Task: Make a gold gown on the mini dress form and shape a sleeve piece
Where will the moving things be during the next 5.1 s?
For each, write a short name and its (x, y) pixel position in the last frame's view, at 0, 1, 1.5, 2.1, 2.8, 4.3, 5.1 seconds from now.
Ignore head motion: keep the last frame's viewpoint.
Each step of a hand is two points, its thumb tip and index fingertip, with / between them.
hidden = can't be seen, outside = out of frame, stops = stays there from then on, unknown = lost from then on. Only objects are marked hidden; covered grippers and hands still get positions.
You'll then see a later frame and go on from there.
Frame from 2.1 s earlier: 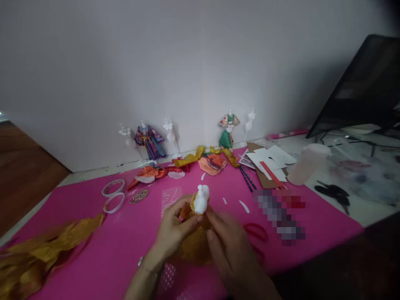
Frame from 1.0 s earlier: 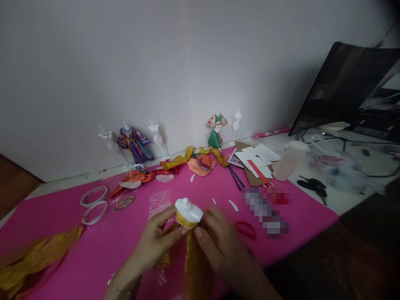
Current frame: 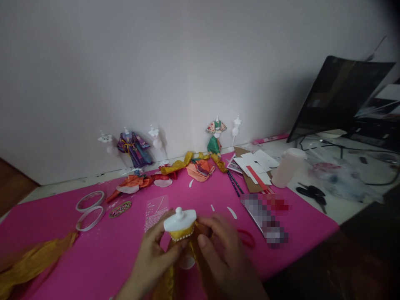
mini dress form with gold gown: (184, 246) (179, 247) (179, 248) (177, 249) (180, 252) (181, 254) (183, 251)
left hand: (184, 236)/(184, 214) (182, 237)/(179, 219) (180, 239)/(176, 220) (181, 237)/(179, 224) (175, 247)/(179, 220) (179, 246)/(179, 229) (178, 245)/(184, 221)
right hand: (204, 238)/(196, 223) (194, 257)/(188, 223) (191, 251)/(187, 223) (191, 251)/(186, 228) (194, 247)/(188, 224) (184, 240)/(180, 223) (188, 243)/(185, 227)

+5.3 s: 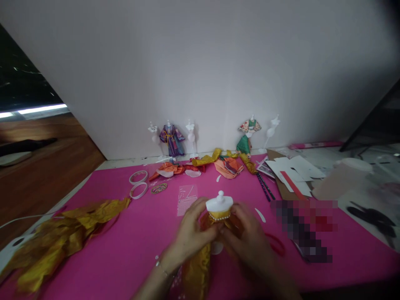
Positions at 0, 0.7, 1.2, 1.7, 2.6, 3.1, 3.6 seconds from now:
mini dress form with gold gown: (217, 230) (205, 229) (208, 236) (216, 239) (201, 237) (181, 234) (188, 236)
left hand: (217, 224)/(222, 204) (208, 216)/(208, 204) (209, 231)/(216, 215) (219, 233)/(221, 215) (187, 224)/(193, 211) (155, 209)/(168, 203) (160, 236)/(169, 222)
right hand: (222, 225)/(219, 213) (235, 231)/(228, 229) (235, 240)/(226, 229) (230, 240)/(225, 225) (242, 264)/(232, 246) (249, 248)/(245, 256) (231, 245)/(225, 256)

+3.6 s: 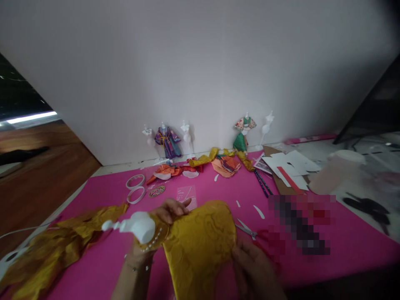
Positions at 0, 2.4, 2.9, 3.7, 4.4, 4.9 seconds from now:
mini dress form with gold gown: (186, 238) (222, 237) (222, 230) (219, 230) (226, 226) (226, 232)
left hand: (155, 241)/(165, 226) (216, 232)/(220, 214) (219, 229)/(222, 216) (201, 220)/(203, 218) (215, 210)/(217, 211) (219, 212)/(221, 204)

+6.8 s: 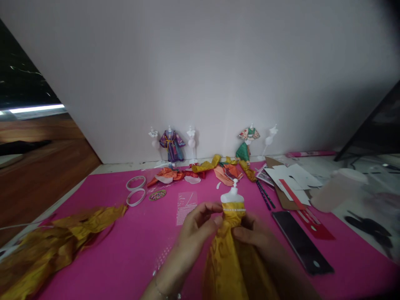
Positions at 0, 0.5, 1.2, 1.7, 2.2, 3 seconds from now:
mini dress form with gold gown: (233, 245) (216, 240) (213, 241) (204, 261) (207, 265) (172, 238)
left hand: (223, 217)/(223, 211) (219, 231)/(219, 213) (215, 231)/(214, 213) (205, 239)/(217, 236) (210, 244)/(220, 238) (215, 271)/(221, 274)
right hand: (231, 232)/(222, 217) (213, 230)/(213, 218) (212, 240)/(211, 218) (223, 238)/(218, 209) (217, 238)/(215, 209) (280, 260)/(251, 247)

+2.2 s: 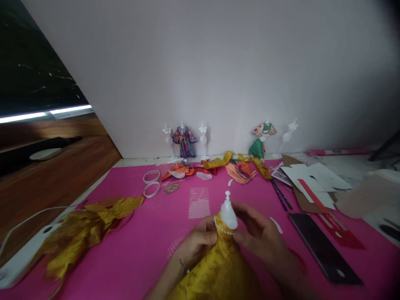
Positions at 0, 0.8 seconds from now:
mini dress form with gold gown: (220, 257) (186, 228)
left hand: (223, 237)/(233, 233) (228, 263)/(234, 267)
right hand: (231, 232)/(229, 204) (299, 261)/(265, 244)

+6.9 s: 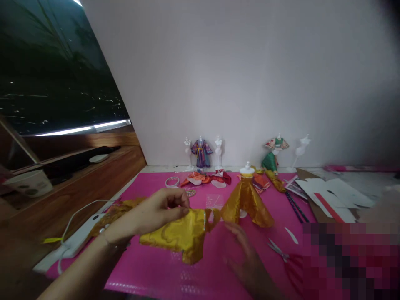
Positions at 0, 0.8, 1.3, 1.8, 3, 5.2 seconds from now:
small gold sleeved jacket piece: (186, 232) (226, 256) (226, 255) (226, 255) (222, 258) (250, 265)
left hand: (191, 211)/(185, 214) (211, 236)/(211, 235) (200, 265)/(204, 257) (200, 263)/(204, 256) (226, 286)/(228, 279) unknown
right hand: (229, 257)/(226, 229) (268, 261)/(262, 244) (344, 285)/(339, 275) (273, 270)/(271, 260) (254, 262)/(251, 261) (264, 299)/(254, 268)

